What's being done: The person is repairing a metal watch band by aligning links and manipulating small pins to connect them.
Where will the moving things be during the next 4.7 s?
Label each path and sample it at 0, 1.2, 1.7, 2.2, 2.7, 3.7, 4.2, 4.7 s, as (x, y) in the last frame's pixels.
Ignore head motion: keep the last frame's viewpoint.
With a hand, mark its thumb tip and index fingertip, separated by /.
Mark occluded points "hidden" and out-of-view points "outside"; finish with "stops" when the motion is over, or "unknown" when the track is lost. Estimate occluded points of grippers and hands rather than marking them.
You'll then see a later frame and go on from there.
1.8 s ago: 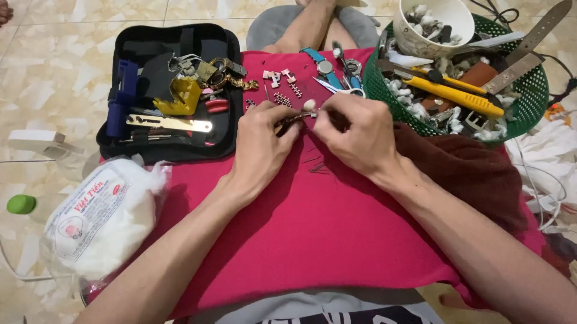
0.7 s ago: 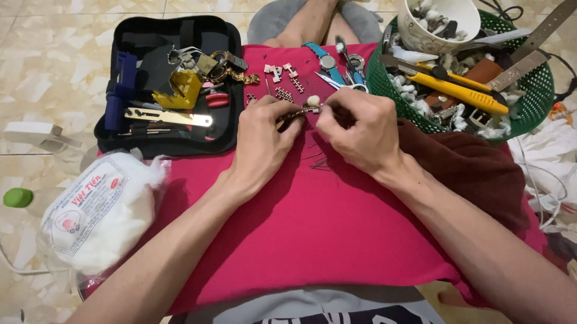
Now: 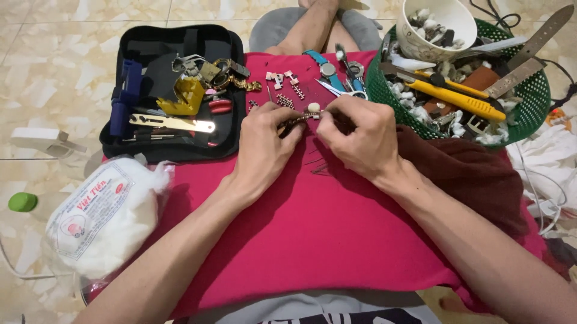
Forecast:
gold metal-band watch: (290, 122) (292, 121) (291, 122) (292, 121) (287, 114) (280, 115) (295, 108) (294, 116)
left hand: (299, 125)/(304, 118) (300, 125)/(305, 117) (300, 124)/(305, 116) (302, 125)/(306, 118) (281, 99)/(294, 100) (249, 88)/(261, 81) (283, 101)/(273, 81) (315, 125)/(304, 109)
right hand: (325, 111)/(325, 118) (328, 108)/(327, 117) (325, 110)/(325, 119) (331, 101)/(330, 108) (325, 112)/(325, 105) (308, 139)/(299, 116) (334, 94)/(334, 87) (331, 94)/(333, 84)

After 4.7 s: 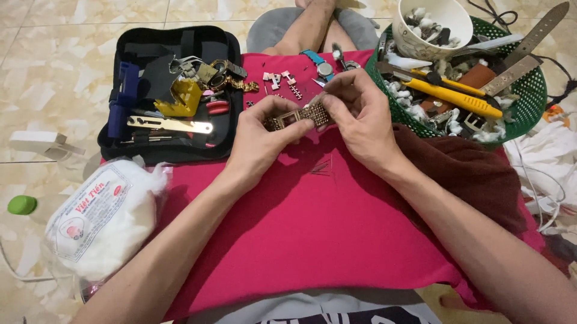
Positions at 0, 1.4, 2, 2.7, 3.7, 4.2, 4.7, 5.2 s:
gold metal-band watch: (292, 118) (243, 107) (273, 116) (270, 115) (278, 116) (283, 118) (284, 118) (287, 122)
small watch band link section: hidden (272, 112) (301, 113) (302, 111) (301, 107) (301, 113) hidden hidden
left hand: (313, 126)/(301, 111) (247, 102)/(238, 96) (292, 114)/(289, 102) (288, 109)/(288, 103) (297, 117)/(295, 104) (294, 121)/(300, 111) (294, 123)/(299, 115) (298, 127)/(302, 119)
right hand: (328, 96)/(330, 86) (284, 112)/(286, 109) (309, 114)/(308, 111) (308, 113)/(303, 103) (306, 116)/(303, 104) (312, 118)/(304, 106) (321, 155)/(315, 152) (318, 127)/(306, 119)

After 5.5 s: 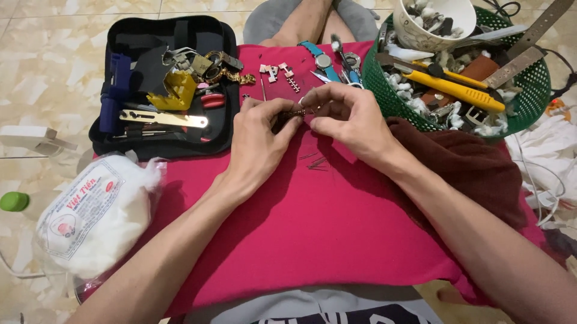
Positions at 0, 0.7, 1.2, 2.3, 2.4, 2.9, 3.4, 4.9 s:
right hand: (311, 121)/(304, 101) (311, 107)/(313, 94) (311, 108)/(312, 95) (317, 107)/(308, 95) (324, 101)/(320, 95) (324, 102)/(321, 105) stops

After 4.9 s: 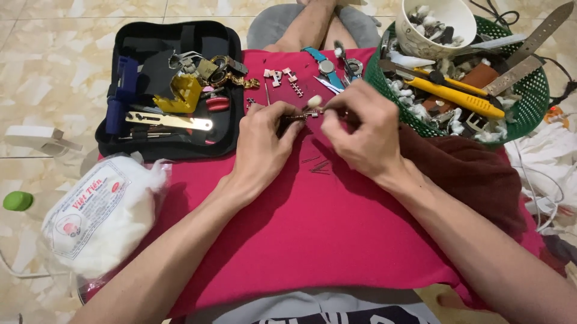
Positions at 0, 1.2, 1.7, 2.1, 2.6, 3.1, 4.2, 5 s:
gold metal-band watch: (292, 118) (291, 118) (291, 119) (292, 119) (282, 115) (293, 116) (297, 109) (261, 107)
left hand: (295, 125)/(300, 116) (297, 127)/(301, 118) (298, 127)/(301, 118) (298, 126)/(301, 117) (297, 111)/(297, 104) (271, 96)/(271, 87) (312, 113)/(295, 93) (286, 100)/(282, 93)
right hand: (328, 108)/(325, 109) (329, 108)/(325, 109) (329, 108)/(327, 109) (330, 111)/(327, 113) (331, 103)/(330, 95) (320, 127)/(311, 87) (329, 94)/(334, 81) (320, 104)/(318, 101)

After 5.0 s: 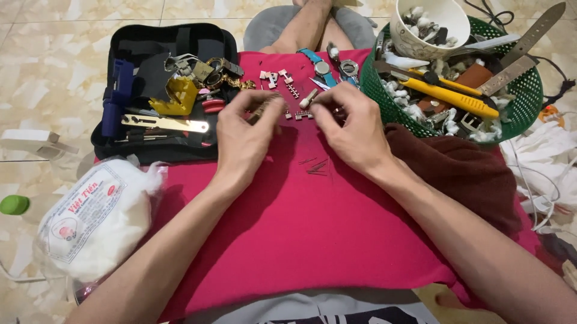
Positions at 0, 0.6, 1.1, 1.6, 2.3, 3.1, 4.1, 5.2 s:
gold metal-band watch: (259, 111) (249, 99) (247, 100) (264, 105) (263, 110) (268, 94) (286, 113) (287, 111)
small watch band link section: (304, 114) (304, 114) (277, 114) (299, 102) hidden hidden (305, 107) (307, 114)
left hand: (283, 103)/(279, 97) (252, 95)/(254, 81) (248, 98)/(247, 87) (277, 102)/(276, 93) (232, 86)/(235, 84) (273, 91)/(271, 79) (288, 113)/(293, 108) (291, 112)/(292, 106)
right hand: (317, 107)/(315, 104) (307, 120)/(295, 111) (288, 126)/(281, 122) (313, 106)/(294, 101) (307, 136)/(293, 141) (309, 115)/(293, 110) (315, 110)/(300, 93) (313, 111)/(304, 104)

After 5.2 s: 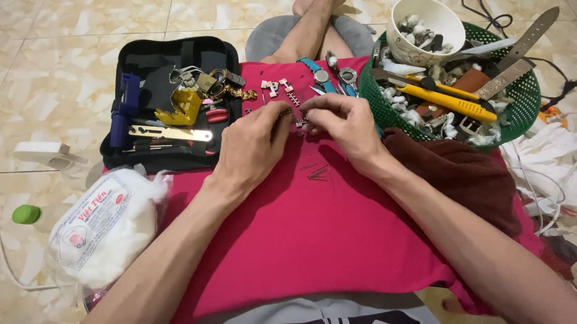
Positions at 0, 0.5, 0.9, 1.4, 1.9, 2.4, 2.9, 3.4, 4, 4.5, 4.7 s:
gold metal-band watch: (285, 115) (282, 118) (283, 120) (286, 119) (293, 121) (297, 117) (298, 117) (295, 117) (292, 122) stops
left hand: (288, 115)/(290, 110) (290, 115)/(292, 110) (292, 118)/(294, 112) (291, 121)/(294, 114) (291, 121)/(294, 114) (292, 120)/(295, 114) (298, 121)/(295, 120) (298, 121)/(294, 118) (300, 125)/(296, 120) stops
right hand: (310, 115)/(301, 108) (308, 119)/(303, 104) (310, 118)/(304, 101) (303, 125)/(297, 111) (310, 131)/(306, 124) (316, 132)/(313, 130) (308, 165)/(310, 165) (311, 129)/(299, 124) (311, 113)/(307, 101) stops

